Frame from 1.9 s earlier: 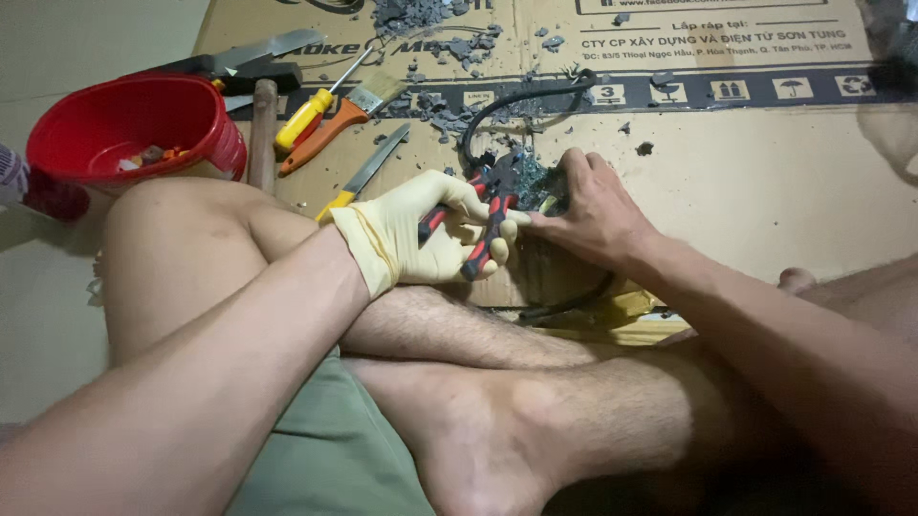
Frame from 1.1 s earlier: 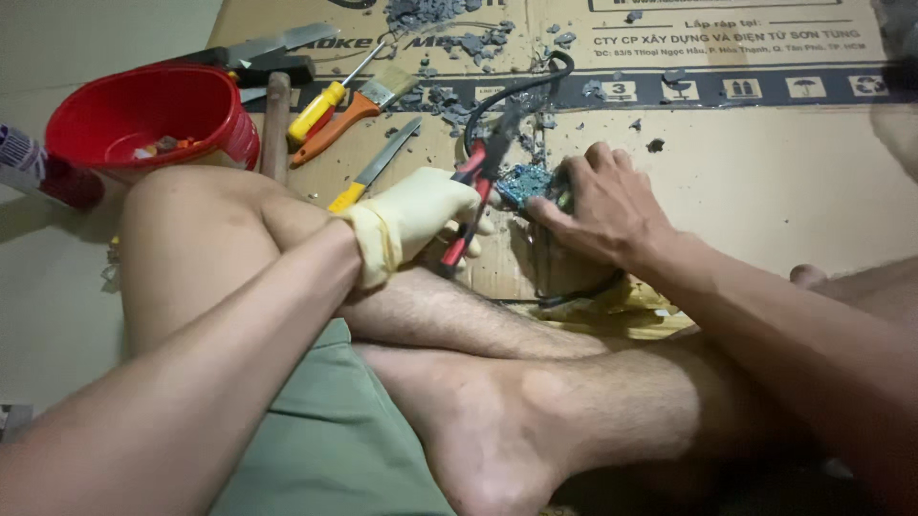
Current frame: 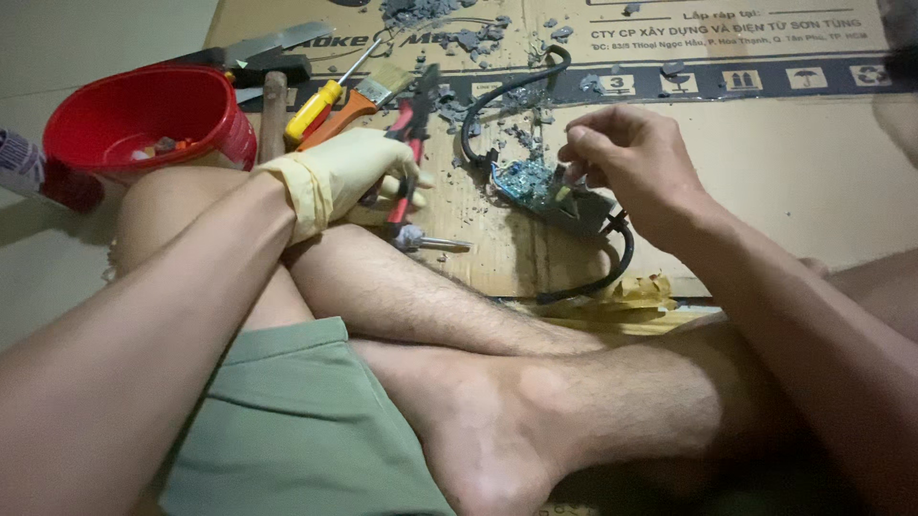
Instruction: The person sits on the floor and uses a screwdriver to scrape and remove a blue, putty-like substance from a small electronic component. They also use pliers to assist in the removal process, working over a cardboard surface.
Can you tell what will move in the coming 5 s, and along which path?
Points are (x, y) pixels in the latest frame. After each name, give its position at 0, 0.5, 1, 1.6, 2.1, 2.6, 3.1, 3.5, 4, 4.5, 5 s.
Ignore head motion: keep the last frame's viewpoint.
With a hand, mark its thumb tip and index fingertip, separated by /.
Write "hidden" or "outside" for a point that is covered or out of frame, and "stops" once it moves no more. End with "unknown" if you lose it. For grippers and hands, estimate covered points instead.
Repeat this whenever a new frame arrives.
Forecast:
red and black pliers: (412, 136) (433, 147) stops
yellow-handled knife: (396, 137) (396, 137) (396, 137) (396, 137) (396, 137) (387, 144) (373, 78) (558, 137) (529, 193) (564, 155) (520, 203)
small blue component: (568, 139) (539, 160) (535, 168) (533, 168) (528, 172) (546, 163) (544, 167) (558, 157) (559, 150) stops
screwdriver with amber and clear handle: (412, 239) (412, 239) (428, 247) (403, 220) (433, 207) stops
left hand: (437, 193)/(429, 183) (393, 154)/(395, 163) (417, 241)/(416, 243) (408, 138)/(398, 140) (439, 203)/(435, 211) (371, 176)/(360, 173) (361, 91)/(370, 100) (542, 153)/(549, 151) (563, 166)/(553, 147) (557, 170)/(557, 148) (556, 150)/(560, 145)
right hand: (571, 140)/(569, 135) (546, 165)/(542, 169) (539, 179)/(536, 176) (538, 181)/(531, 180) (544, 192)/(531, 184) (555, 172)/(549, 161) (555, 185)/(550, 169) (568, 164)/(566, 157) (568, 160)/(569, 152) (567, 164)/(577, 152) (570, 163)/(578, 147)

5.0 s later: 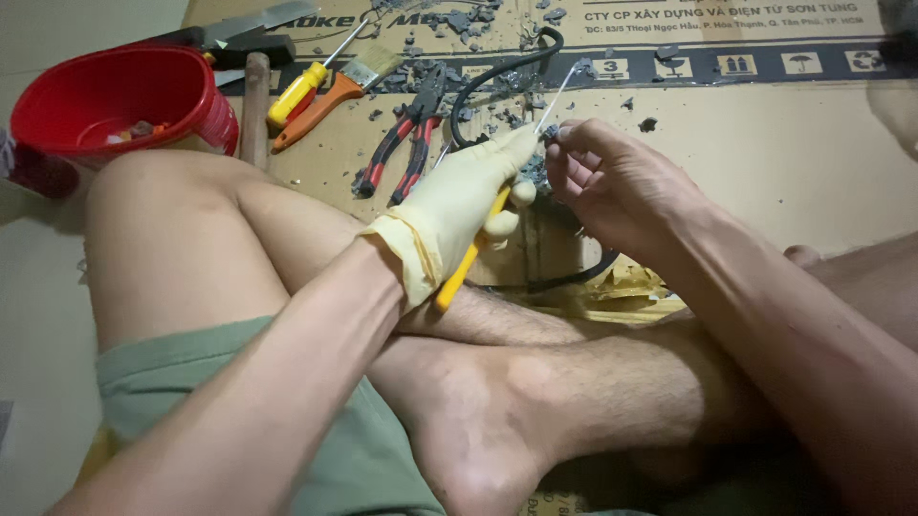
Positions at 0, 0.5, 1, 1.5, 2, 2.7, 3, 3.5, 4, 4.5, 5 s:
small blue component: (551, 133) (547, 133) (549, 136) (546, 138) (551, 133) (551, 124) (558, 121) (561, 114) (556, 114) (559, 115) (561, 120)
left hand: (545, 134)/(550, 129) (545, 150)/(548, 129) (542, 136)/(552, 132) (539, 156)/(549, 133) (536, 145)/(556, 130) (536, 145)/(553, 119) (539, 142)/(547, 116) (542, 147)/(549, 115) (549, 140)/(562, 111) (544, 142)/(562, 110) (544, 149)/(566, 110)
right hand: (559, 148)/(568, 132) (552, 139)/(564, 121) (552, 144)/(563, 126) (554, 153)/(570, 135) (554, 136)/(577, 132) (552, 135)/(579, 127) (561, 133)/(588, 119) (558, 129)/(583, 117) (558, 129)/(586, 118) (560, 131)/(582, 118) (568, 116)/(565, 123)

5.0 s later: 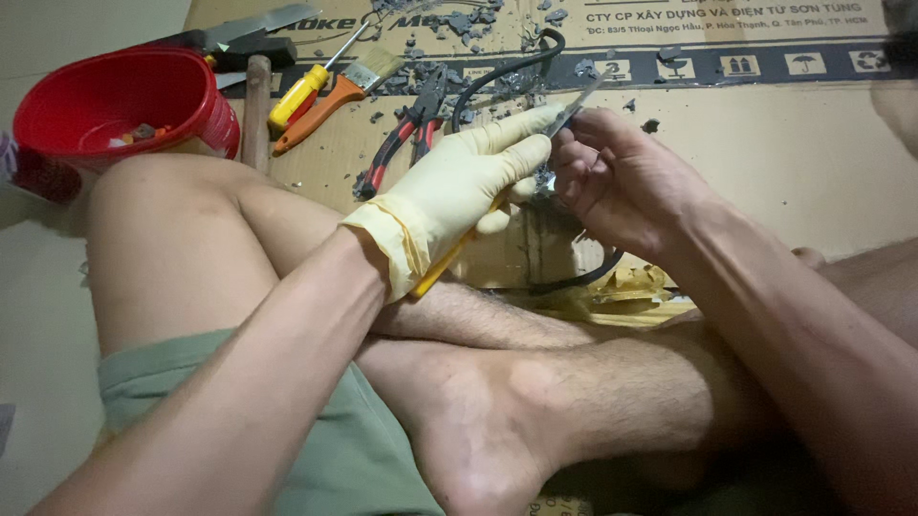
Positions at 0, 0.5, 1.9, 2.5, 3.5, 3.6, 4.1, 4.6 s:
yellow-handled knife: (503, 189) (486, 176) (506, 190) (502, 190) (528, 169) (526, 167) (520, 166) (499, 185)
small blue component: (564, 122) (558, 118) (554, 119) (548, 122) (551, 133) (548, 132) (545, 132) (548, 124)
left hand: (546, 151)/(568, 113) (520, 128)/(531, 98) (546, 139)/(561, 111) (536, 143)/(553, 118) (549, 156)/(551, 122) (547, 160)/(544, 120) (540, 157)/(538, 123) (535, 150)/(538, 122)
right hand: (570, 119)/(567, 125) (563, 120)/(562, 120) (560, 136)/(553, 116) (554, 130)/(550, 124) (544, 141)/(546, 139) (545, 144)/(549, 140) (550, 142)/(551, 128) (551, 130)/(548, 125)

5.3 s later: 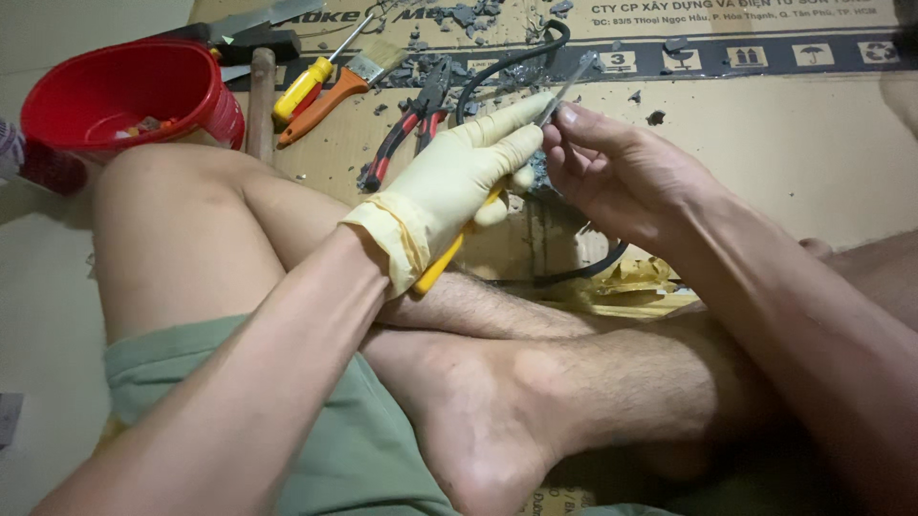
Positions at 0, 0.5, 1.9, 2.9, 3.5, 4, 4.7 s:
yellow-handled knife: (503, 178) (502, 177) (517, 183) (525, 175) (521, 177) (548, 139) (525, 172)
left hand: (544, 133)/(549, 100) (536, 134)/(549, 99) (537, 141)/(563, 116) (555, 152)/(548, 113) (546, 147)/(558, 112) (556, 156)/(551, 134) (549, 147)/(546, 126)
right hand: (561, 121)/(554, 112) (558, 124)/(551, 110) (566, 137)/(565, 117) (554, 128)/(553, 106) (557, 126)/(554, 118) (561, 139)/(560, 134) (546, 131)/(547, 122)

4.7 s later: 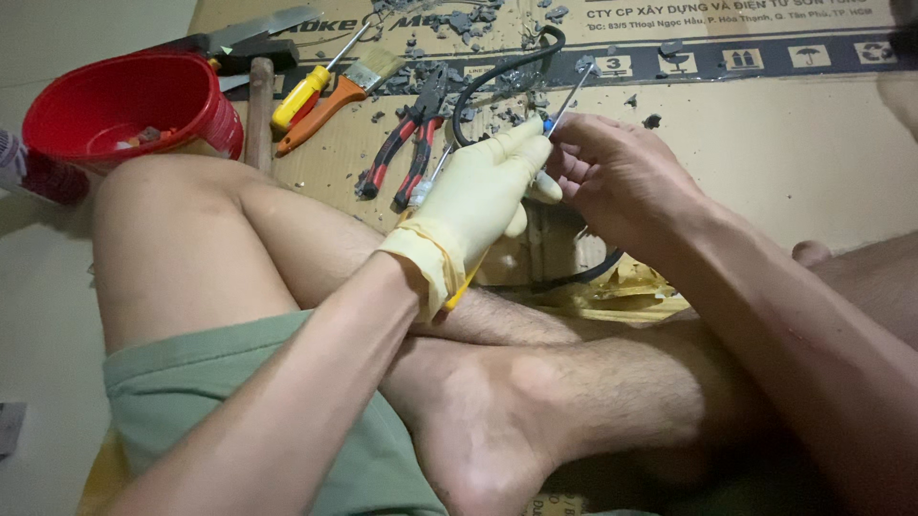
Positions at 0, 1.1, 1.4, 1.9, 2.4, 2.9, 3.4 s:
yellow-handled knife: (522, 178) (449, 176) (447, 182) (452, 177) (484, 204) (511, 205) (502, 211)
small blue component: (548, 125) (514, 161) (522, 161) (537, 161) (551, 161) (548, 146) (548, 144)
left hand: (545, 153)/(543, 131) (466, 121)/(479, 119) (460, 130)/(472, 136) (472, 121)/(474, 150) (513, 152)/(530, 171) (543, 177)/(542, 144) (537, 163)/(545, 142)
right hand: (542, 137)/(543, 128) (572, 167)/(579, 161) (536, 162)/(524, 164) (520, 157)/(526, 161) (557, 182)/(549, 156) (557, 158)/(544, 155) (559, 152)/(547, 149)

